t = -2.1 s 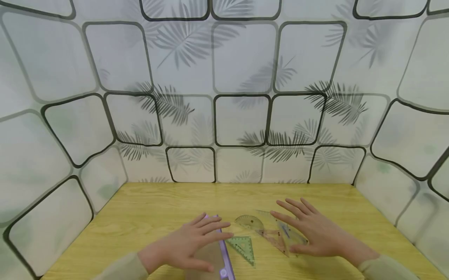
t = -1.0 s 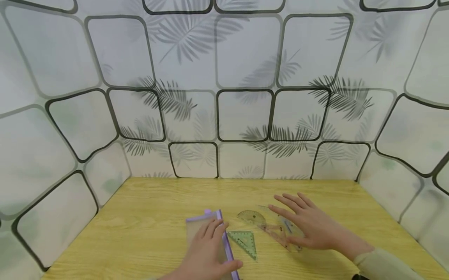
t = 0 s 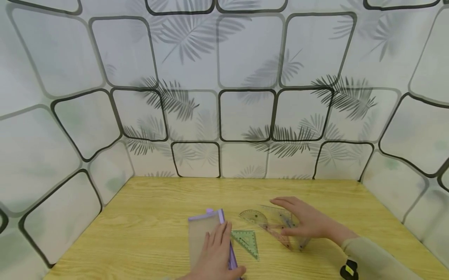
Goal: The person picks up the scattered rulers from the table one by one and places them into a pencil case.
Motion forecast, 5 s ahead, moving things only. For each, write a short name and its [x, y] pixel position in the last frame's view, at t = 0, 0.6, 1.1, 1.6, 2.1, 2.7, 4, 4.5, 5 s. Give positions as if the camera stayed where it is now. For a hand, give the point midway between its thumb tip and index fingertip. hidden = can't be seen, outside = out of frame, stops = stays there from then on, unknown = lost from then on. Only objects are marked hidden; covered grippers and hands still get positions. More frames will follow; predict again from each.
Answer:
translucent pencil case with purple zipper: [210, 243] [207, 241] [203, 240] [200, 238] [197, 237] [197, 238] [196, 238] [193, 238] [191, 239]
left hand: [238, 244] [229, 248] [220, 250] [211, 253] [205, 254] [200, 258] [188, 259] [186, 257] [186, 256]
right hand: [274, 215] [277, 215] [278, 216] [278, 216] [285, 214] [295, 212] [299, 214] stops

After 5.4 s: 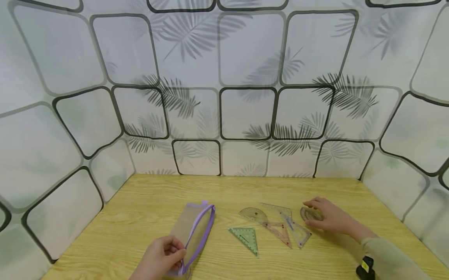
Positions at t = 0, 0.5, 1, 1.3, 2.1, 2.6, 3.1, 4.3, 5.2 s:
translucent pencil case with purple zipper: [190, 236] [189, 237] [187, 235] [187, 235] [194, 232] [198, 233] stops
clear gray protractor: [309, 215] [309, 215] [309, 215] [309, 215] [308, 214] [307, 213] [307, 213] [309, 207] [283, 201]
left hand: [185, 251] [186, 252] [186, 250] [185, 249] [192, 245] [196, 245] [195, 244] [196, 246] [198, 246]
right hand: [303, 212] [305, 215] [305, 217] [306, 217] [306, 217] [305, 215] [307, 214] [309, 204] [285, 198]

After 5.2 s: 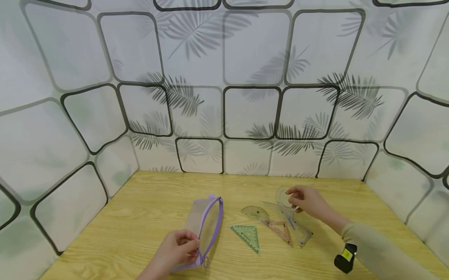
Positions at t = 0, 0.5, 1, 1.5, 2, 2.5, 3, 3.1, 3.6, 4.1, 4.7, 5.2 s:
clear gray protractor: [286, 200] [267, 204] [248, 210] [234, 214] [224, 212] [221, 213] [220, 215] [220, 215] [219, 217] hidden hidden hidden
left hand: [200, 243] [201, 243] [203, 243] [206, 242] [207, 239] [208, 238] [208, 238] [208, 236] [209, 234] [206, 232] stops
right hand: [287, 197] [268, 201] [251, 206] [237, 209] [229, 208] [224, 210] [224, 212] [223, 212] [223, 212] [224, 212] [226, 209] [238, 208]

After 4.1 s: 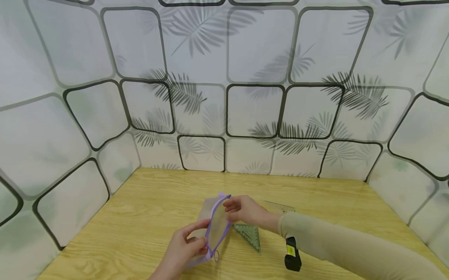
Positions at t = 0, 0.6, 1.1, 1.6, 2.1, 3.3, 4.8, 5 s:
left hand: [208, 230] [207, 230] [205, 229] [204, 229] [204, 230] [201, 229] stops
right hand: [226, 211] [228, 208] [240, 207] [251, 207] [257, 206] [255, 206] [255, 211] [254, 211]

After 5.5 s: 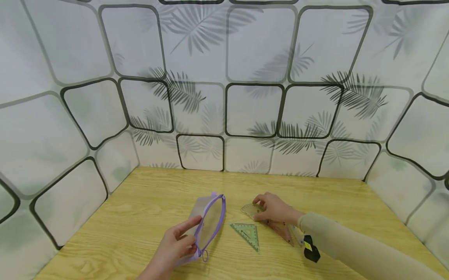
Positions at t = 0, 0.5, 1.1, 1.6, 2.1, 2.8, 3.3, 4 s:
yellowish transparent protractor: [253, 212] [254, 213] [256, 214] [256, 212] [255, 208] [248, 206] [244, 208] [237, 209]
right hand: [252, 210] [256, 208] [257, 208] [258, 207] [259, 204] [254, 202] [251, 204] [244, 204]

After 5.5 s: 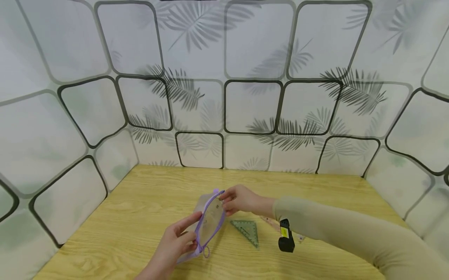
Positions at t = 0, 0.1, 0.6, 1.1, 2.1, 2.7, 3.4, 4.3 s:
yellowish transparent protractor: [216, 211] [215, 211] [213, 210] [210, 214] [208, 216] stops
right hand: [221, 203] [221, 203] [220, 202] [221, 204] [229, 201] [242, 197] [258, 194] [271, 195]

